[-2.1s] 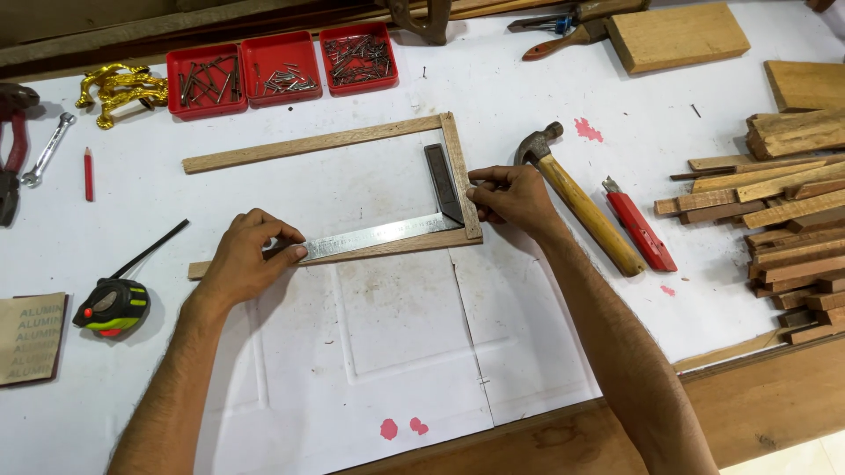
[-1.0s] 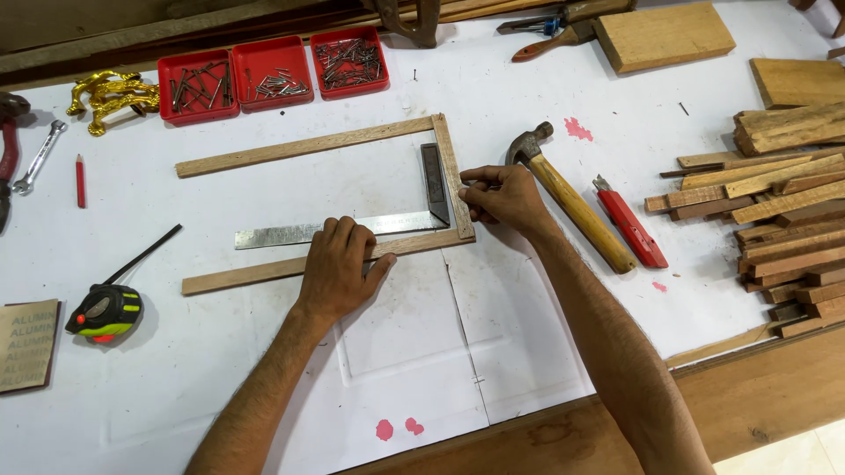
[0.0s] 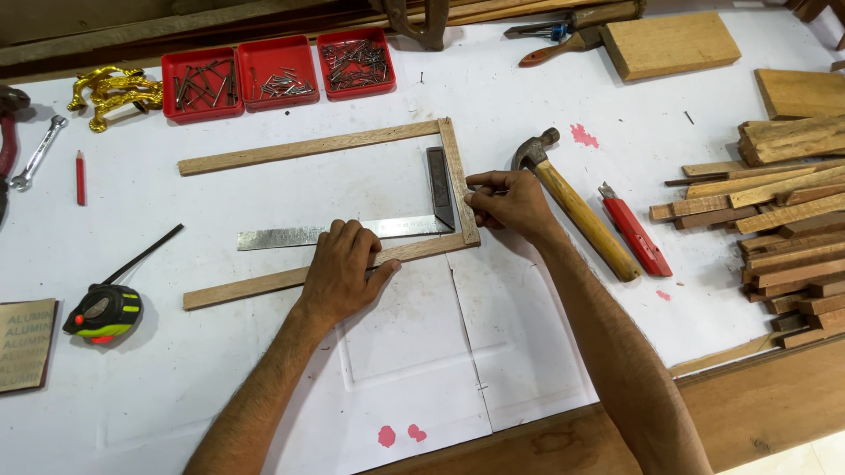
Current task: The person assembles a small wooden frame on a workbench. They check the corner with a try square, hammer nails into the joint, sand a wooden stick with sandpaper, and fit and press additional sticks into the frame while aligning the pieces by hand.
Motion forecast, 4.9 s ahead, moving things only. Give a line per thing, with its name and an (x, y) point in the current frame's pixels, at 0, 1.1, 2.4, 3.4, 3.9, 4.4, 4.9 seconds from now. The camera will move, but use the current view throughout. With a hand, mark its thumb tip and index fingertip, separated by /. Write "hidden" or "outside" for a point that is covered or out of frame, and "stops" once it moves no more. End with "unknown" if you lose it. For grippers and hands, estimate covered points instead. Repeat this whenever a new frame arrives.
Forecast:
small metal nail: hidden hidden hidden (394, 81) (451, 127) (568, 198) (475, 200)
left hand: (401, 267)/(375, 255) (380, 254)/(355, 237) (384, 87)/(370, 75) (384, 74)/(376, 68) (451, 120)/(438, 112) (571, 205)/(570, 188) (474, 201)/(471, 194)
right hand: (469, 196)/(468, 184) (497, 219)/(498, 211) (420, 106)/(418, 104) (431, 108)/(429, 104) (517, 148)/(516, 142) (625, 220)/(628, 203) (542, 187)/(556, 152)

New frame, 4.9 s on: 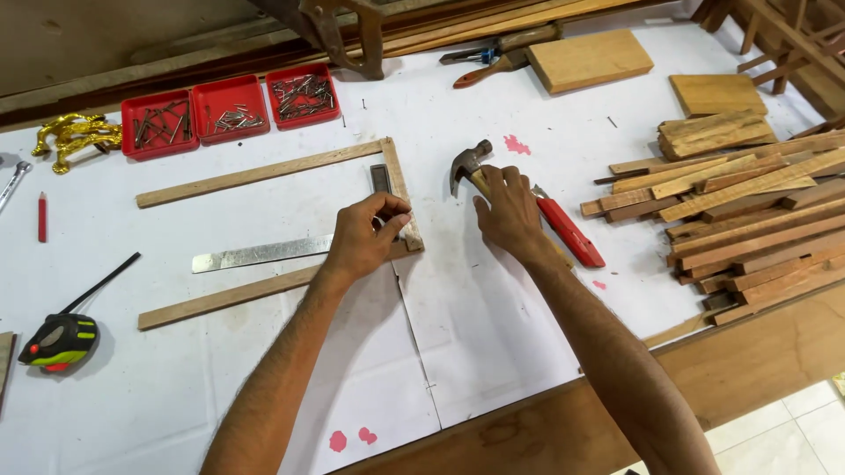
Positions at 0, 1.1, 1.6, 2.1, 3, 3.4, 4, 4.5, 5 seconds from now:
claw hammer with wooden handle: (504, 208) (501, 234) (483, 249) (469, 258) (477, 237) (469, 258) (474, 245) (483, 225) (468, 259)
small metal nail: (409, 216) (411, 237) (411, 233) (412, 235) (410, 233) (408, 236) (409, 239) (409, 239) hidden
left hand: (408, 218)/(406, 212) (411, 233)/(409, 232) (415, 235)/(409, 235) (415, 239)/(408, 235) (413, 236)/(406, 236) (414, 239)/(406, 234) (414, 249)/(401, 219) stops
right hand: (477, 203)/(485, 170) (469, 222)/(474, 213) (448, 236)/(455, 223) (444, 250)/(449, 247) (447, 229)/(454, 219) (441, 248)/(447, 247) (443, 240)/(447, 241) (452, 220)/(458, 214) (440, 247)/(451, 251)

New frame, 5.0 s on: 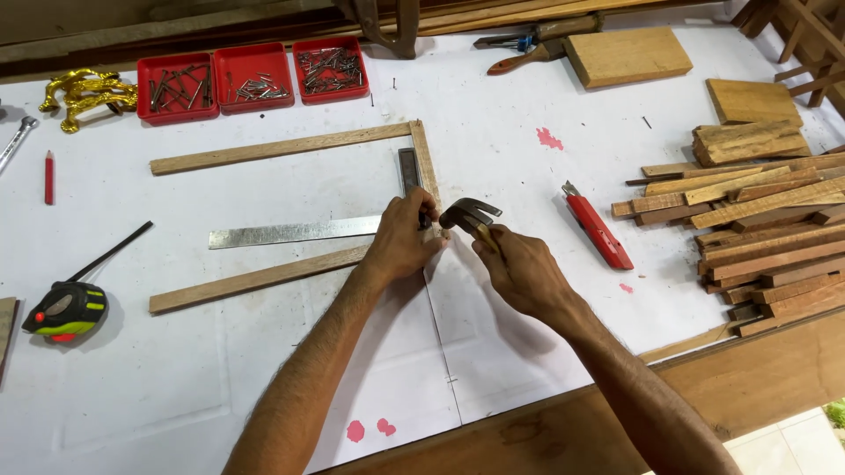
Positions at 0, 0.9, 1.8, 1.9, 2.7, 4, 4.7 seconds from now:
steel try square: (335, 228) (335, 228) (335, 228) (335, 228) (335, 228) (335, 228) (285, 247)
claw hammer with wooden handle: (504, 257) (534, 246) (544, 244) stops
left hand: (445, 243)/(433, 211) (447, 247)/(432, 214) (386, 267)/(376, 258) (384, 264)/(375, 255) (384, 262)/(377, 254) (393, 267)/(382, 259) (369, 262)/(359, 244)
right hand: (478, 244)/(487, 248) (513, 232)/(520, 212) (445, 251)/(435, 232) (442, 245)/(433, 230) (446, 248)/(436, 234) (452, 242)/(440, 229) (439, 244)/(439, 214)

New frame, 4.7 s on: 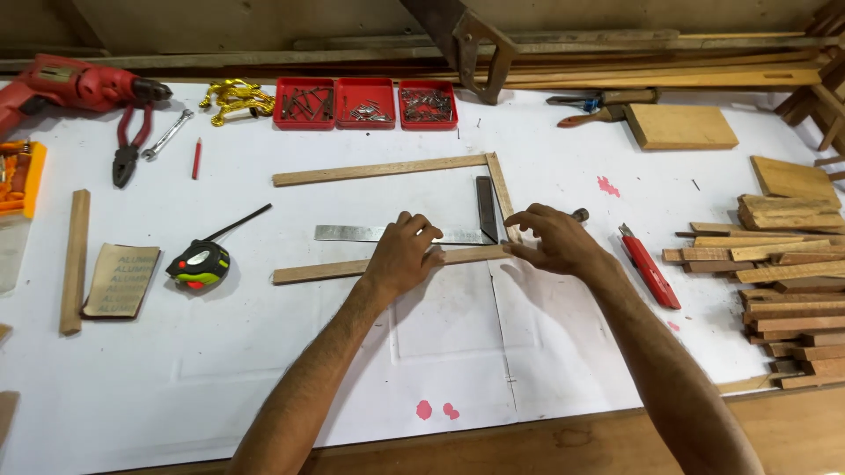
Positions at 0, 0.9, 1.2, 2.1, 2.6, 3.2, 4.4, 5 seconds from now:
steel try square: (376, 234) (423, 232) (419, 223) (189, 399) (202, 395) stops
long light wooden stick: (792, 272) (792, 272) (792, 272) (792, 272) (792, 272) (792, 272) outside outside
left hand: (444, 256)/(437, 241) (402, 240)/(399, 224) (398, 224)/(388, 216) (159, 398)/(139, 390) (256, 294)/(242, 282) (520, 250)/(518, 233) (777, 274)/(772, 255) (793, 272)/(773, 268)
right hand: (508, 250)/(509, 226) (457, 237)/(453, 226) (449, 231)/(453, 224) (226, 405)/(232, 383) (307, 306)/(312, 294) (585, 256)/(590, 232) (818, 294)/outside (819, 292)/(833, 288)

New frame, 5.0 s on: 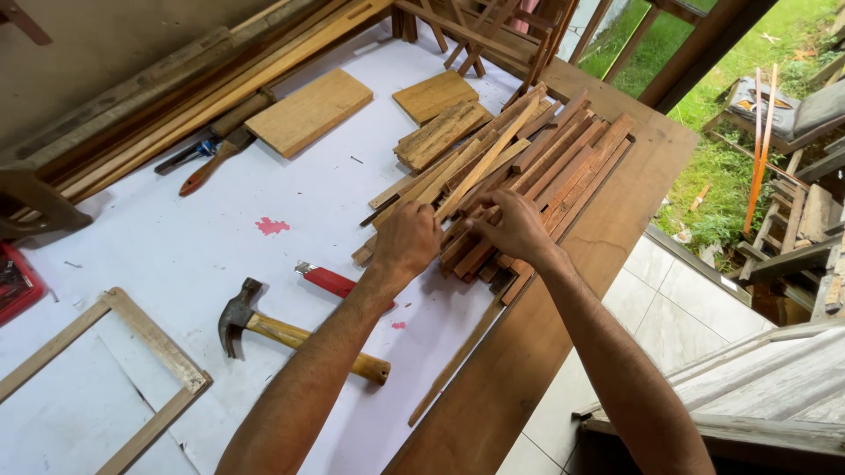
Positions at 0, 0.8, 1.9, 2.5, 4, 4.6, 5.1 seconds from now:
U-shaped wooden frame: (156, 340) (156, 340) (135, 356) (131, 343) (10, 445) stops
long light wooden stick: (488, 158) (121, 303) (153, 344) (161, 347) (161, 347) (190, 327) (207, 338)
left hand: (437, 220)/(427, 222) (207, 416)/(221, 409) (248, 461)/(203, 397) outside outside (151, 427)/(117, 404) (155, 441)/(119, 412)
right hand: (465, 223)/(475, 207) (201, 286)/(210, 267) (190, 349)/(209, 347) (160, 382)/(175, 354) (124, 419)/(139, 376) (228, 361)/(230, 340) (214, 344)/(211, 319)

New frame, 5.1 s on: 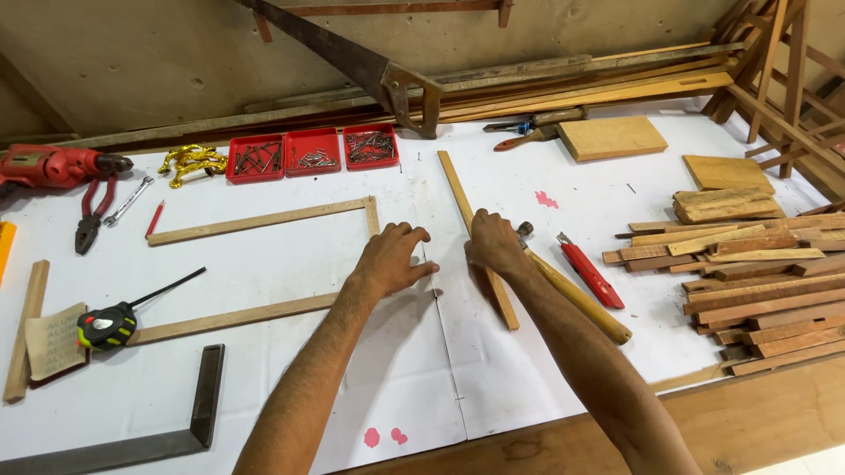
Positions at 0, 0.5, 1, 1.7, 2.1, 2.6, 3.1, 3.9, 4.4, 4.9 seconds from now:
long light wooden stick: (475, 237) (439, 253) (439, 246) stops
folded sandpaper sheet: (55, 342) (55, 342) (55, 342) (55, 342) (55, 342) (55, 342) (70, 307) (109, 241) (301, 222) (395, 215)
left hand: (437, 270)/(424, 241) (433, 281)/(415, 230) (436, 284)/(424, 226) (412, 262)/(399, 213) (284, 278)/(259, 232) (93, 344)/(46, 296) (84, 350)/(46, 287) (129, 281)/(55, 211) (331, 255)/(278, 181) (395, 199)/(384, 166)
right hand: (476, 245)/(483, 228) (444, 252)/(452, 234) (432, 249)/(439, 228) (425, 226)/(440, 208) (310, 249)/(318, 228) (126, 302)/(124, 275) (84, 288)/(95, 264) (141, 235)/(143, 230) (336, 218)/(328, 221) (424, 213)/(414, 217)

